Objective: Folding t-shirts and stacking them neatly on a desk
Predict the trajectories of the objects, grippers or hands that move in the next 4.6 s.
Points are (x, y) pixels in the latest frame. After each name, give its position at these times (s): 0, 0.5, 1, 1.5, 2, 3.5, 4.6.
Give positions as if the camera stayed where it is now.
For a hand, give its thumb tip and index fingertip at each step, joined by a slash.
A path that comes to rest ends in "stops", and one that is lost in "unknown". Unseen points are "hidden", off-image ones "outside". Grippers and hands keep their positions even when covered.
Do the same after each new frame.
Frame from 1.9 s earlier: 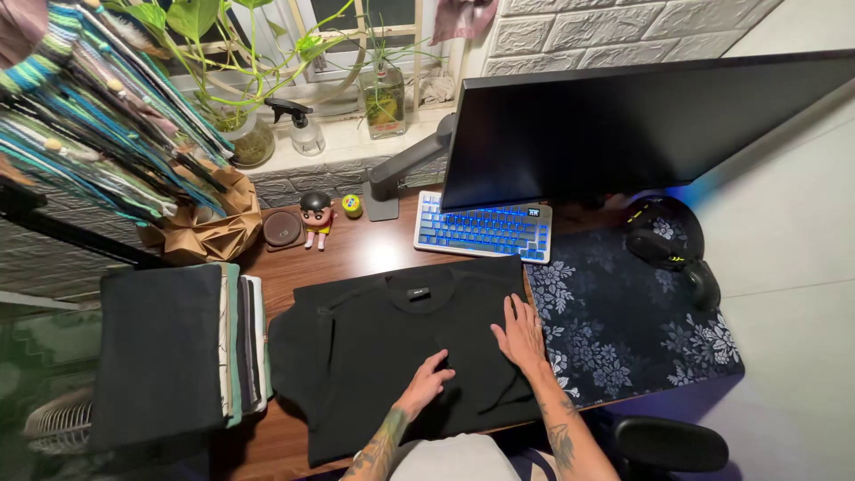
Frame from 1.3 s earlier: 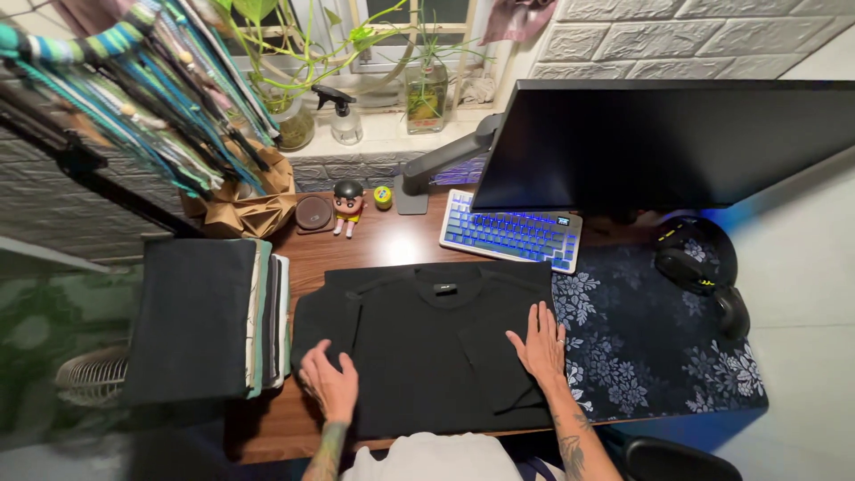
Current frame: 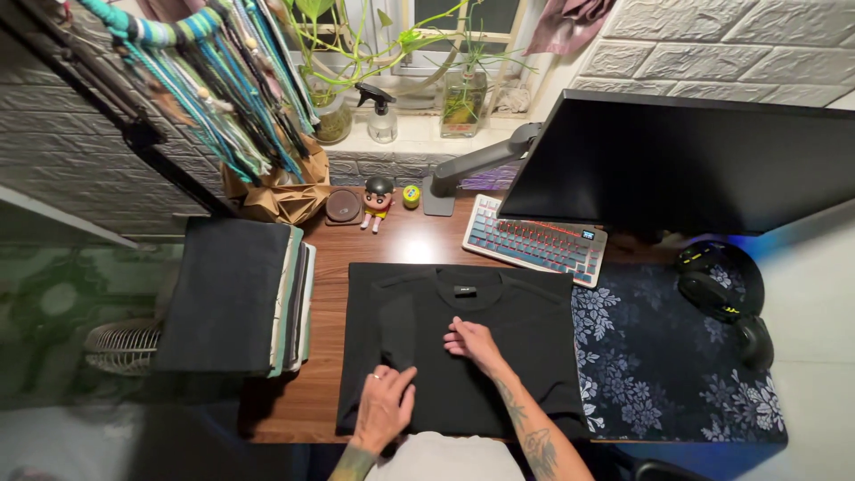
left hand: (412, 387)/(416, 370) (420, 423)/(422, 400) (425, 430)/(425, 420) (389, 404)/(385, 390) (365, 396)/(364, 384) (351, 366)/(351, 365) (467, 381)/(466, 365)
right hand: (454, 319)/(448, 329) (418, 338)/(426, 309) (435, 314)/(453, 341) (420, 321)/(421, 313) (394, 306)/(388, 298) (555, 339)/(579, 326) (527, 341)/(541, 317)

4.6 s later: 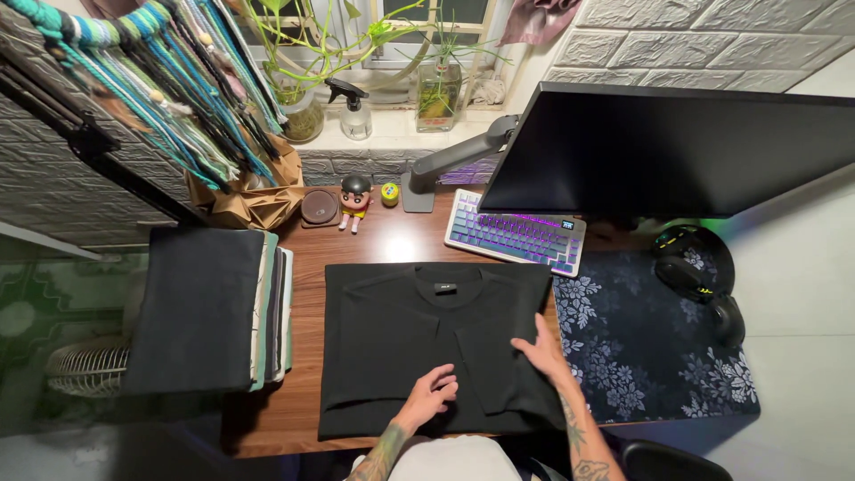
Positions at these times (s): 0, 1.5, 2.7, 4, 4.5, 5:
black t-shirt: (441, 350) (407, 350) (406, 348) (413, 346) (416, 349) (432, 341)
left hand: (454, 383)/(453, 366) (444, 408)/(433, 402) (441, 414)/(427, 422) (350, 383)/(325, 375) (365, 382)/(346, 360) (385, 390)/(377, 361)
right hand: (512, 338)/(525, 312) (430, 321)/(444, 320) (417, 326)/(431, 292) (408, 369)/(417, 327) (393, 367)/(403, 327) (350, 321)/(376, 301)

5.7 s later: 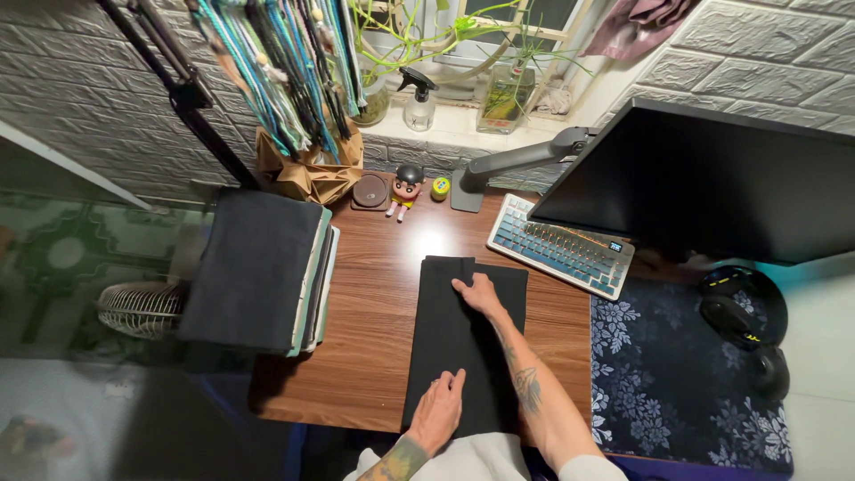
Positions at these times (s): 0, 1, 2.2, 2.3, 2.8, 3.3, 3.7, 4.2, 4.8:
black t-shirt: (464, 347) (467, 346) (473, 345) (473, 345) (474, 346) (475, 353) (476, 375) stops
left hand: (453, 395)/(461, 371) (478, 433)/(481, 413) (472, 382)/(481, 346) (473, 381)/(481, 346) (476, 376)/(480, 350) (485, 374)/(473, 363) (489, 379)/(479, 389) (460, 370)/(460, 360) (438, 319)/(443, 351)
right hand: (453, 279)/(469, 282) (483, 289)/(482, 279) (471, 428)/(463, 410) (470, 426)/(463, 409) (467, 417)/(466, 419) (466, 429)/(468, 413) (482, 418)/(473, 403) (478, 364)/(476, 361) (481, 343)/(486, 349)

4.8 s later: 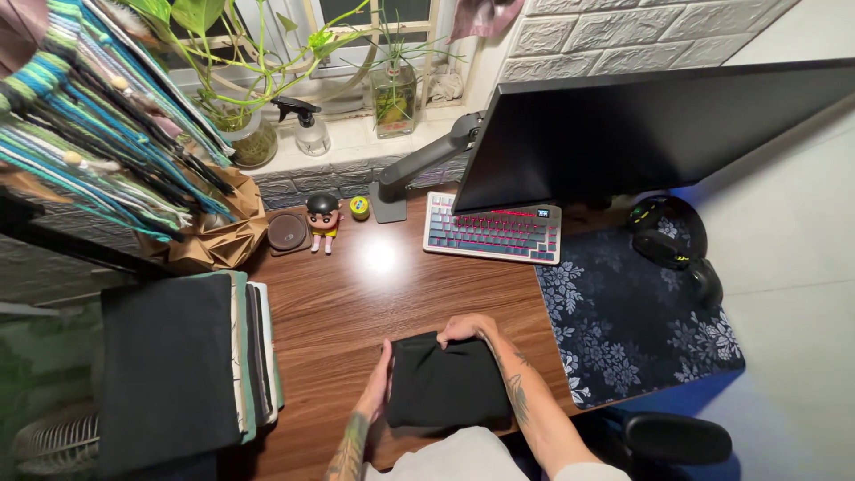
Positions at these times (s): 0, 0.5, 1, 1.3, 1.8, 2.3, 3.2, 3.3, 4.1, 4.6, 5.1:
black t-shirt: (448, 382) (446, 380) (442, 381) (442, 381) (442, 381) (442, 382) (444, 383) (445, 384) (433, 403) (349, 370) (162, 393)
left hand: (389, 340)/(403, 369) (399, 338)/(390, 353) (398, 338)/(390, 347) (393, 337)/(388, 350) (397, 339)/(389, 348) (393, 353)/(389, 343) (398, 384)/(400, 362) (398, 384)/(403, 361) (392, 410)/(385, 385) (320, 428)/(291, 398) (161, 476)/(96, 473)
right hand: (440, 347)/(448, 350) (431, 340)/(429, 324) (435, 333)/(435, 330) (429, 344)/(442, 340) (472, 340)/(484, 338) (487, 342)/(491, 335) (493, 375)/(499, 361) (493, 375)/(493, 361) (475, 379)/(463, 358) (383, 310)/(365, 294) (169, 301)/(146, 299)

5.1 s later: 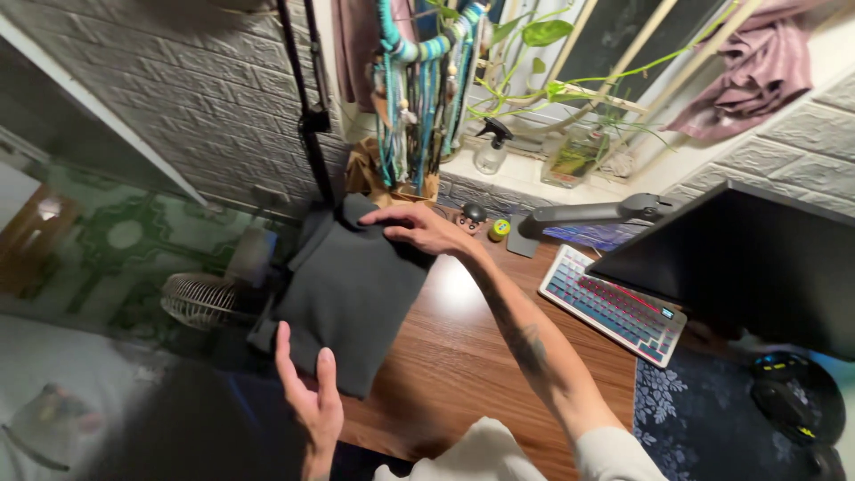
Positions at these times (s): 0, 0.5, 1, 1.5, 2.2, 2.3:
black t-shirt: (347, 294) (318, 278) stops
left hand: (322, 354)/(282, 327) (298, 326)/(257, 308) (308, 326)/(273, 311) (305, 330)/(272, 317) (299, 348)/(262, 344) (295, 351)/(260, 350)
right hand: (383, 230)/(365, 221) (338, 209)/(319, 204) (348, 219)/(332, 210) (345, 216)/(339, 203) (350, 216)/(354, 201) (354, 218)/(358, 201)

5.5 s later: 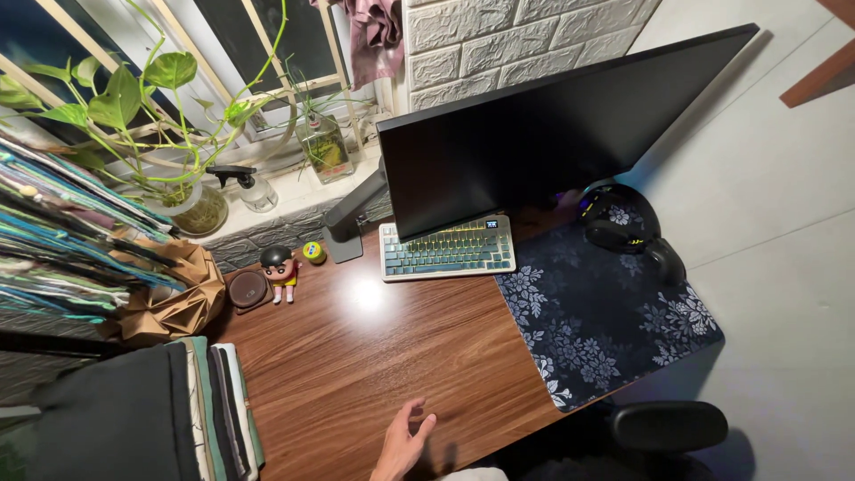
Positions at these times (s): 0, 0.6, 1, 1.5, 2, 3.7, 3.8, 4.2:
navy and beige t-shirt: hidden (633, 476) (631, 471) (625, 455) (559, 383) (412, 427) (444, 418) hidden
left hand: (432, 419)/(425, 402) (439, 419)/(435, 404) (437, 423)/(433, 407) (487, 475)/(488, 404) (453, 396)/(466, 388) outside/(189, 467) outside unknown

